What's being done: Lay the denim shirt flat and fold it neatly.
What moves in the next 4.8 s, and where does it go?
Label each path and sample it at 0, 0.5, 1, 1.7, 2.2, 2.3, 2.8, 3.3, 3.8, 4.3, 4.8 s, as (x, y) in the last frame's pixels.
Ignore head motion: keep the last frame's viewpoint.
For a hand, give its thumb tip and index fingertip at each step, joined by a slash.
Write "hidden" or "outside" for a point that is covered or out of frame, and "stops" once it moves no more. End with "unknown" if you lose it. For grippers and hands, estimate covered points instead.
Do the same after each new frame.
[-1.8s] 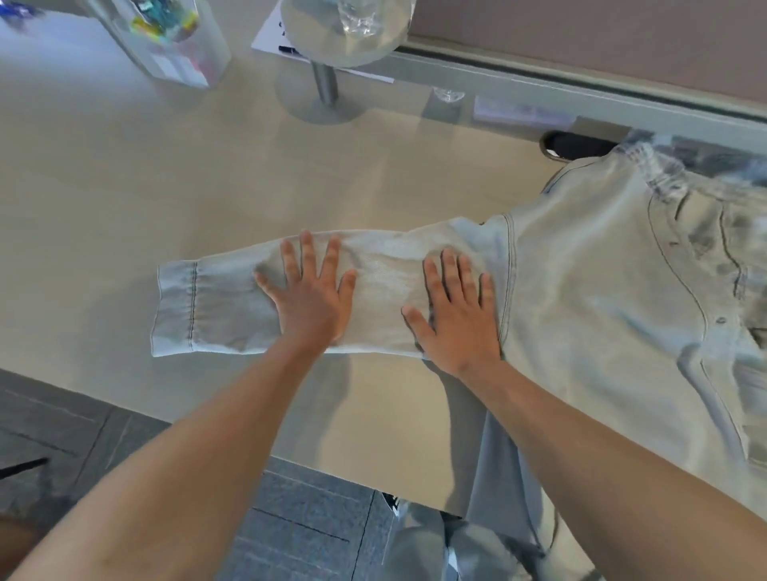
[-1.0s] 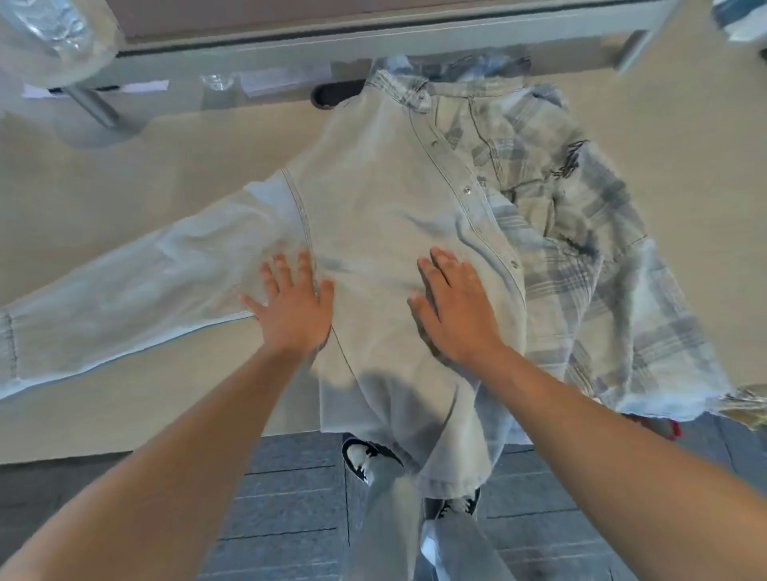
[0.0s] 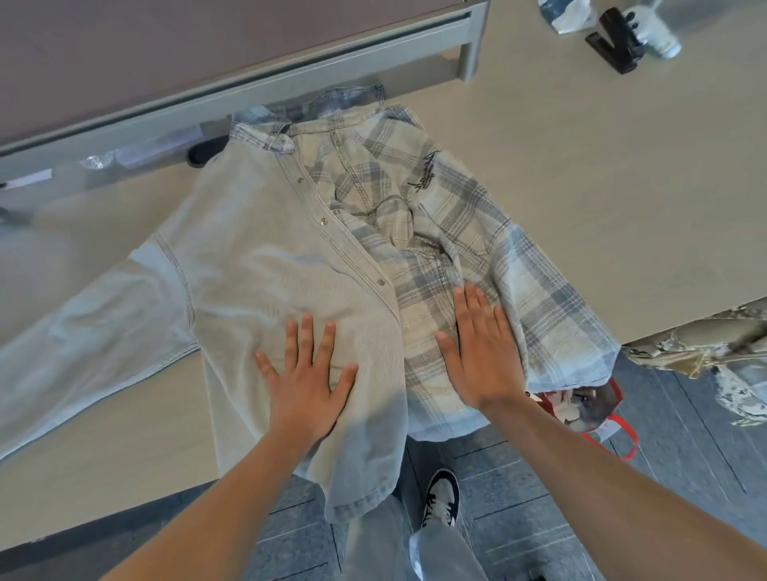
light denim shirt with plaid collar and pocket: (348, 294) (356, 298) (337, 288) (369, 258) (380, 252) (374, 244) (353, 243) (326, 261) (346, 267) (339, 274) (294, 290)
left hand: (351, 362)/(326, 321) (428, 277)/(405, 237) (417, 284)/(398, 245) (444, 188)/(424, 162) (449, 130)/(448, 133) (444, 131)/(447, 134) (413, 130)/(413, 135) (352, 189)/(352, 185) (458, 219)/(446, 232) (410, 249)/(405, 251) (337, 292)/(336, 290)
right hand: (445, 328)/(467, 289) (468, 319)/(489, 287) (440, 220)/(462, 190) (483, 180)/(499, 153) (483, 201)/(498, 184) (478, 202)/(497, 181) (488, 197)/(503, 199) (425, 263)/(433, 263) (499, 265)/(494, 273) (473, 305)/(490, 294) (397, 351)/(409, 344)

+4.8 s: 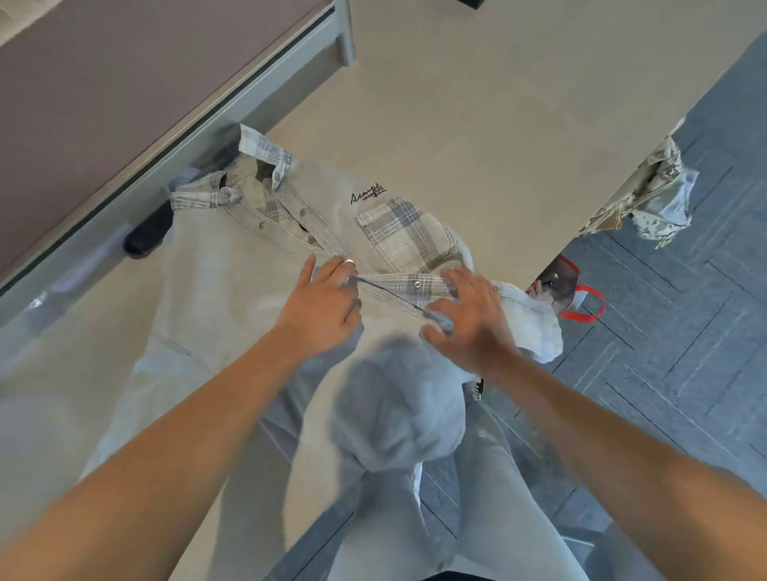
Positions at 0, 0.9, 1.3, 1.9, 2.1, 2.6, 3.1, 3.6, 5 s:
light denim shirt with plaid collar and pocket: (318, 323) (335, 328) (315, 336) (336, 320) (350, 308) (364, 307) (342, 317) (330, 304) (323, 303)
left hand: (357, 308)/(348, 305) (384, 325)/(379, 323) (367, 338)/(362, 326) (432, 292)/(428, 272) (447, 295)/(454, 273) (433, 292)/(427, 262) (353, 298)/(337, 268) (292, 255)/(279, 234) (364, 233)/(354, 204)
right hand: (426, 328)/(430, 318) (433, 395)/(443, 369) (446, 382)/(449, 363) (486, 297)/(482, 310) (491, 307)/(493, 323) (495, 280)/(488, 266) (420, 285)/(419, 259) (293, 197)/(280, 176) (411, 220)/(418, 202)

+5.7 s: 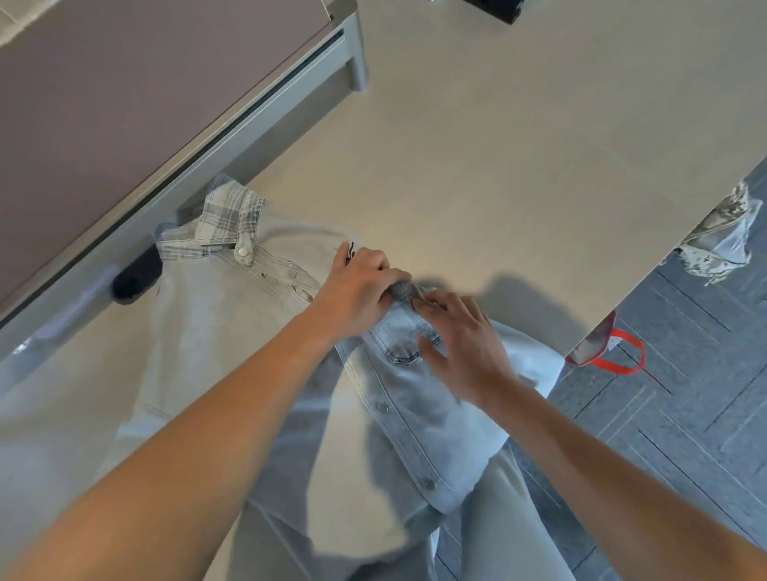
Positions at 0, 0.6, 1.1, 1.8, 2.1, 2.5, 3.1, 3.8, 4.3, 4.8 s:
light denim shirt with plaid collar and pocket: (324, 371) (309, 389) (308, 396) (306, 415) (315, 417) (328, 404) (332, 427) (350, 414) (349, 395) (347, 381)
left hand: (384, 292)/(406, 271) (352, 359)/(364, 332) (363, 356)/(369, 329) (385, 329)/(369, 298) (397, 289)/(392, 280) (390, 298)/(390, 294) (409, 268)/(408, 265) (402, 267)/(402, 273) (470, 250)/(452, 242) (463, 249)/(445, 236)
right hand: (423, 339)/(418, 303) (446, 347)/(439, 332) (442, 337)/(431, 323) (449, 326)/(424, 293) (446, 317)/(417, 284) (477, 340)/(469, 335) (523, 233)/(512, 202) (574, 209)/(578, 196) (577, 235)/(567, 223) (526, 236)/(520, 202)

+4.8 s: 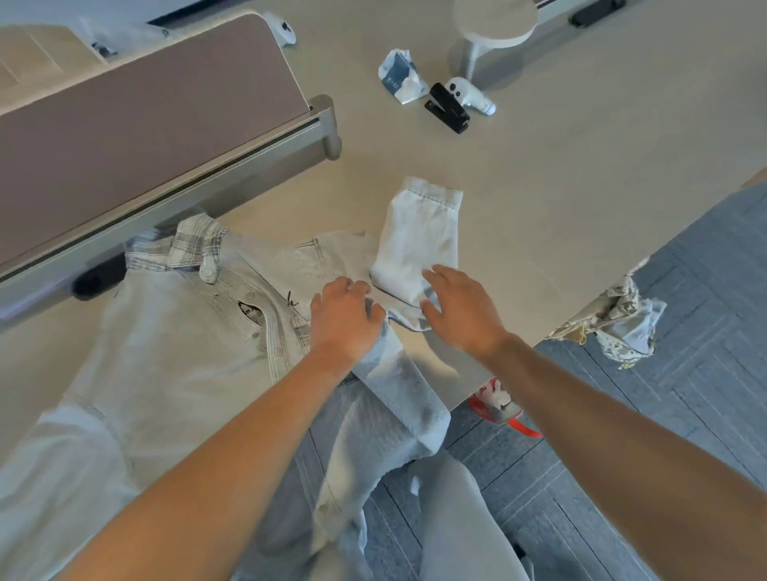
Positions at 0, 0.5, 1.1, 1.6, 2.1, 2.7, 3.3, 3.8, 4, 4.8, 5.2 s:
light denim shirt with plaid collar and pocket: (258, 395) (293, 357) (311, 335) (289, 350) (277, 374) (262, 386) (257, 363) stops
left hand: (374, 302)/(366, 288) (404, 263)/(382, 245) (426, 235)/(404, 216) (427, 234)/(403, 214) (283, 321)/(255, 302) (220, 351)/(204, 329) (199, 275)/(184, 256) (194, 277)/(175, 258) (190, 296)/(179, 276) (190, 284)/(204, 272) (208, 302)/(199, 279)
right hand: (426, 300)/(428, 272) (433, 228)/(439, 203) (457, 224)/(464, 199) (453, 223)/(462, 196) (317, 297)/(318, 267) (220, 308)/(221, 286) (209, 270)/(215, 247) (178, 259)/(189, 246) (197, 267)/(191, 250) (236, 367)/(246, 336) (232, 382)/(237, 342)

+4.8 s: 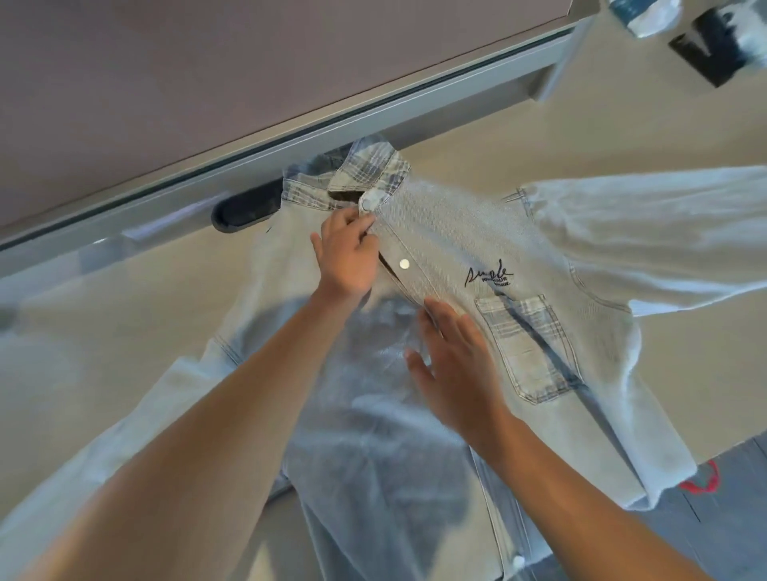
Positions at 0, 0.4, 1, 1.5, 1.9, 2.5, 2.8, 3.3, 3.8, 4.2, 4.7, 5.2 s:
light denim shirt with plaid collar and pocket: (437, 353) (432, 355) (458, 390) (485, 417) (446, 362) (441, 337) (439, 332) (426, 320) (420, 319) (416, 317) (418, 319) (438, 357)
left hand: (367, 233)/(374, 221) (376, 260)/(364, 228) (414, 297)/(392, 259) (407, 352)/(368, 317) (384, 292)/(350, 258) (389, 280)/(347, 248) (363, 218)/(333, 187) (351, 221)/(330, 197) (349, 222)/(326, 199) (346, 222)/(325, 197) (364, 221)/(324, 202) (411, 288)/(388, 254)
right hand: (413, 351)/(424, 313) (407, 369)/(412, 319) (481, 389)/(484, 345) (493, 328)/(499, 280) (442, 267)/(453, 222) (400, 244)/(410, 202) (376, 200)/(368, 167) (360, 196)/(354, 182) (360, 176)/(358, 164) (345, 177)/(345, 163) (398, 226)/(392, 202) (431, 268)/(433, 230)

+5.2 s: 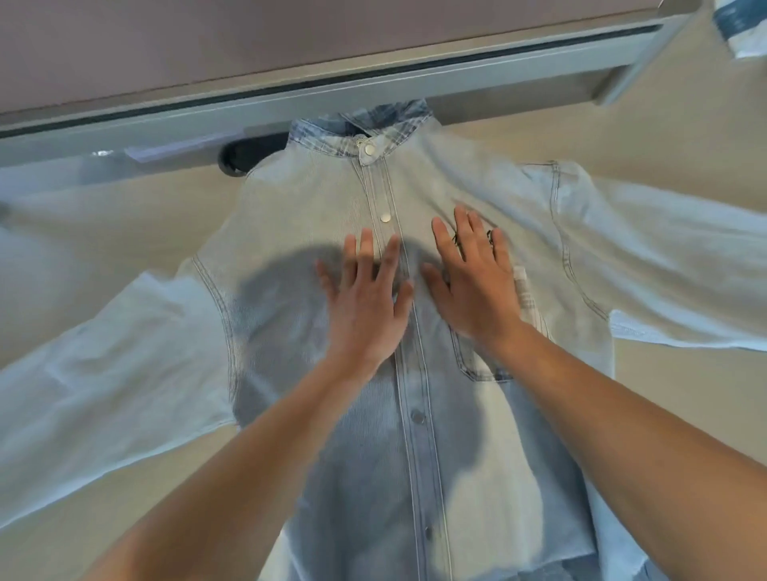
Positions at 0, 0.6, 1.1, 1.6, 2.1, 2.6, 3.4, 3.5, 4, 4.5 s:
light denim shirt with plaid collar and pocket: (410, 359) (420, 382) (450, 417) (462, 430) (468, 423) (436, 363) (477, 339) (477, 339) (514, 329) (512, 322)
left hand: (404, 280)/(390, 238) (410, 306)/(391, 264) (511, 431)/(487, 378) (528, 456)/(505, 404) (535, 357)/(509, 307) (509, 306)/(485, 260) outside/(751, 260) outside stops
right hand: (431, 264)/(445, 223) (496, 340)/(521, 287) (589, 416)/(599, 365) (608, 502)/(619, 452) (620, 340)/(645, 294) (577, 244)/(621, 206) outside outside outside outside

